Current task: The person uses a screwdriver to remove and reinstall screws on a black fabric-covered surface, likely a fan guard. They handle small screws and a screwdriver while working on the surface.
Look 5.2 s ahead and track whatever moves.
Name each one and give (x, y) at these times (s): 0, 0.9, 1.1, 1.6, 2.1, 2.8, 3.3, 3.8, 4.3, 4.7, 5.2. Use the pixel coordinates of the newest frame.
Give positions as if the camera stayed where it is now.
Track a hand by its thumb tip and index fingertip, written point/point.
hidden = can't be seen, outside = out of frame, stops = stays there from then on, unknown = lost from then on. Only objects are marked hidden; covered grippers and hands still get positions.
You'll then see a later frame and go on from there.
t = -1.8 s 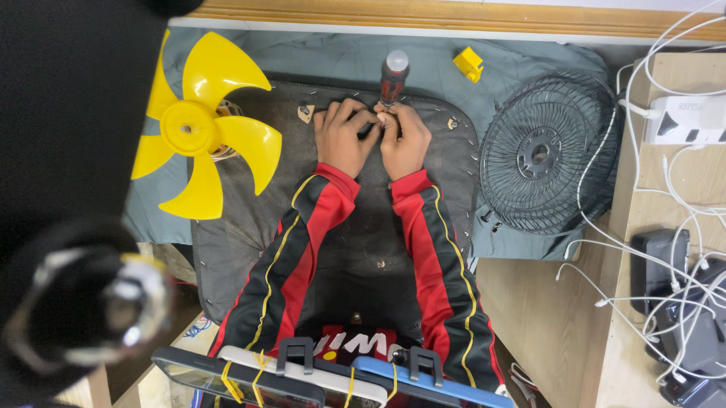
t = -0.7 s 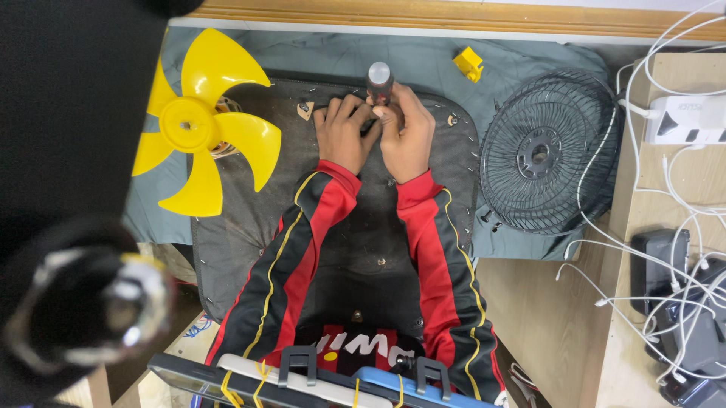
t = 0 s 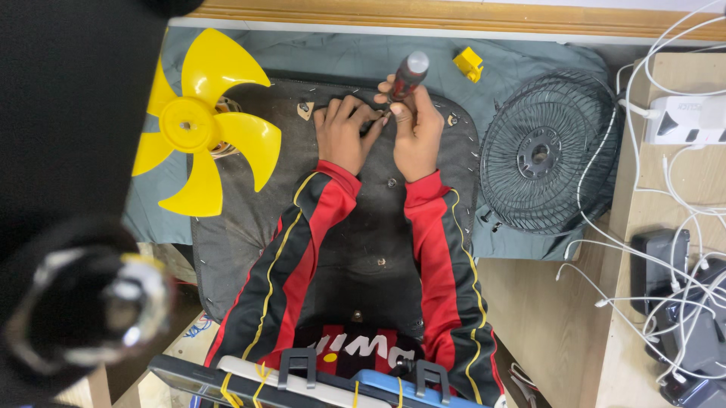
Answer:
red and black screwdriver: (403, 85) (396, 92) (398, 88) (401, 93) (400, 82) (398, 90) (362, 96) (394, 91) (404, 95) (401, 89) (368, 122)
left hand: (384, 121)/(377, 120) (377, 124)/(373, 117) (379, 124)/(373, 118) (380, 123)/(375, 122) (376, 122)/(374, 116) (377, 123)/(377, 91) (377, 126)/(374, 108) (376, 125)/(382, 96) (378, 127)/(382, 94) (381, 126)/(378, 90) (376, 144)/(377, 124)
right hand: (395, 105)/(392, 81) (384, 111)/(387, 106) (382, 110)/(387, 105) (391, 112)/(387, 109) (383, 109)/(390, 106) (387, 110)/(387, 107) (380, 113)/(383, 109) (388, 116)/(391, 111) (389, 116)/(388, 104) (387, 114)/(390, 106) (383, 118)/(384, 111)

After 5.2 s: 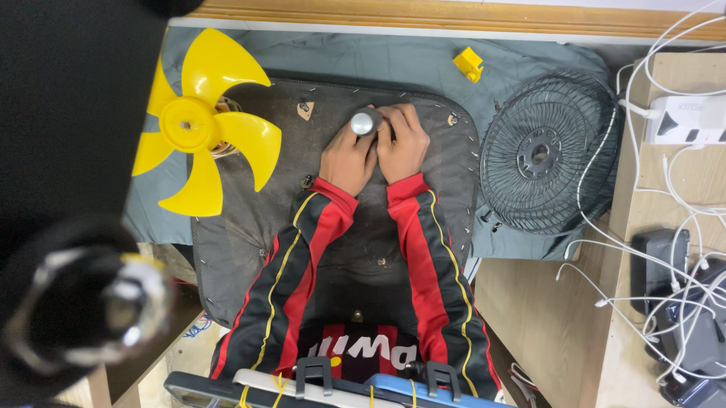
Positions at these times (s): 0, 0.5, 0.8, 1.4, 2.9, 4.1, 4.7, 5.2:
red and black screwdriver: (366, 121) (377, 104) (376, 108) (407, 97) (362, 93) (429, 82) (414, 82) (410, 86)
right hand: (382, 118)/(383, 110) (385, 115)/(387, 109) (386, 116)/(387, 109) (388, 110)/(388, 106) (380, 110)/(376, 103) (395, 109)/(391, 94) (387, 107)/(385, 94) (392, 108)/(386, 102)

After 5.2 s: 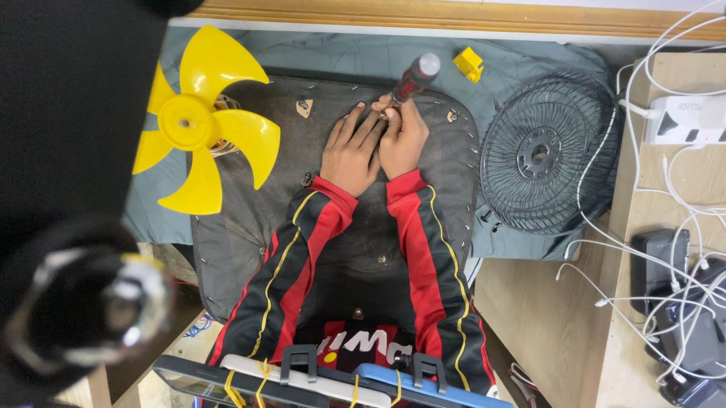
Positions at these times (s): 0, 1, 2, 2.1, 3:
red and black screwdriver: (410, 86) (416, 80) (423, 78) (418, 83) (410, 75)

